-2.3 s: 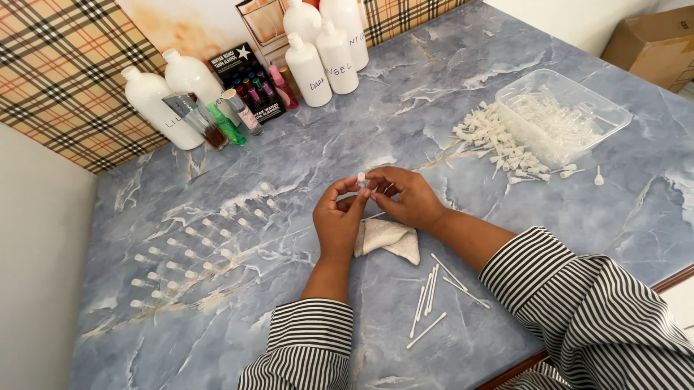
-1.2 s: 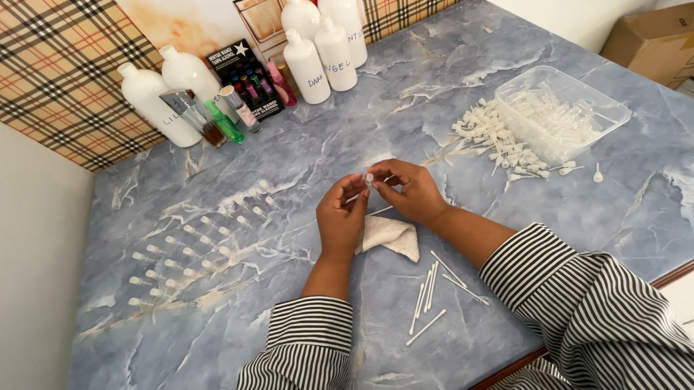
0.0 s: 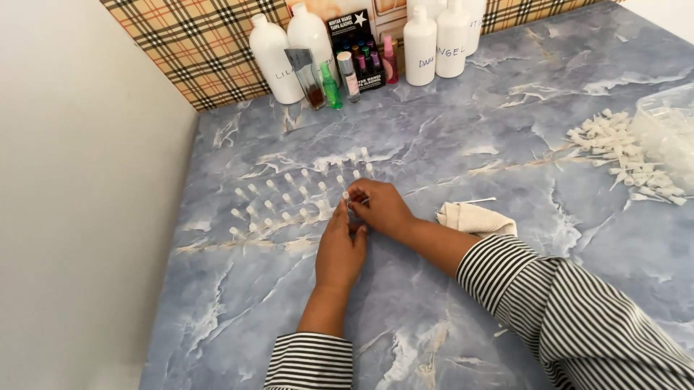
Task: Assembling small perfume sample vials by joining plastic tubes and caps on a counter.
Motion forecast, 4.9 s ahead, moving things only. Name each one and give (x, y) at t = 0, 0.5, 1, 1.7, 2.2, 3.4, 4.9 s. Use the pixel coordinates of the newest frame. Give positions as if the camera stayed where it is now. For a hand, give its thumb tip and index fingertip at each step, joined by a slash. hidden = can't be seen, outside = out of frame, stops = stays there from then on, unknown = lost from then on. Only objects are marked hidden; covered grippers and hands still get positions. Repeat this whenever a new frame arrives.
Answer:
left hand: (363, 231)/(343, 203) (362, 233)/(337, 208) (362, 233)/(339, 210) (420, 221)/(416, 194) (467, 191)/(457, 168) (474, 196)/(467, 173) (474, 199)/(467, 173)
right hand: (350, 204)/(347, 193) (348, 211)/(342, 200) (352, 210)/(347, 196) (435, 179)/(430, 170) (468, 184)/(465, 174) (467, 189)/(462, 179) (466, 191)/(462, 178)

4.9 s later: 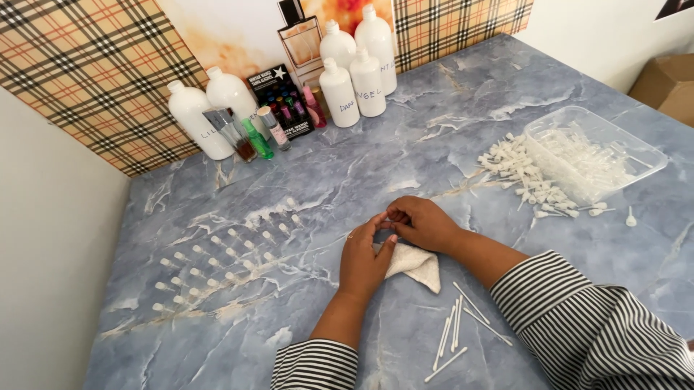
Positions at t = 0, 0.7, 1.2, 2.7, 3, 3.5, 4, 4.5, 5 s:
clear uncapped plastic vial tube: hidden hidden hidden (542, 104) (460, 145) (382, 224) (386, 224) (382, 216) (367, 213)
left hand: (395, 237)/(387, 212) (485, 162)/(487, 132) (536, 145)/(538, 137) (550, 109)/(544, 102) (461, 151)/(459, 130) (387, 227)/(384, 212) (386, 230)/(384, 212) (380, 225)/(380, 210) (364, 219)/(363, 203)
right hand: (393, 226)/(388, 214) (478, 146)/(473, 138) (553, 133)/(553, 127) (540, 107)/(547, 94) (462, 147)/(462, 134) (385, 221)/(381, 212) (390, 224)/(384, 209) stops

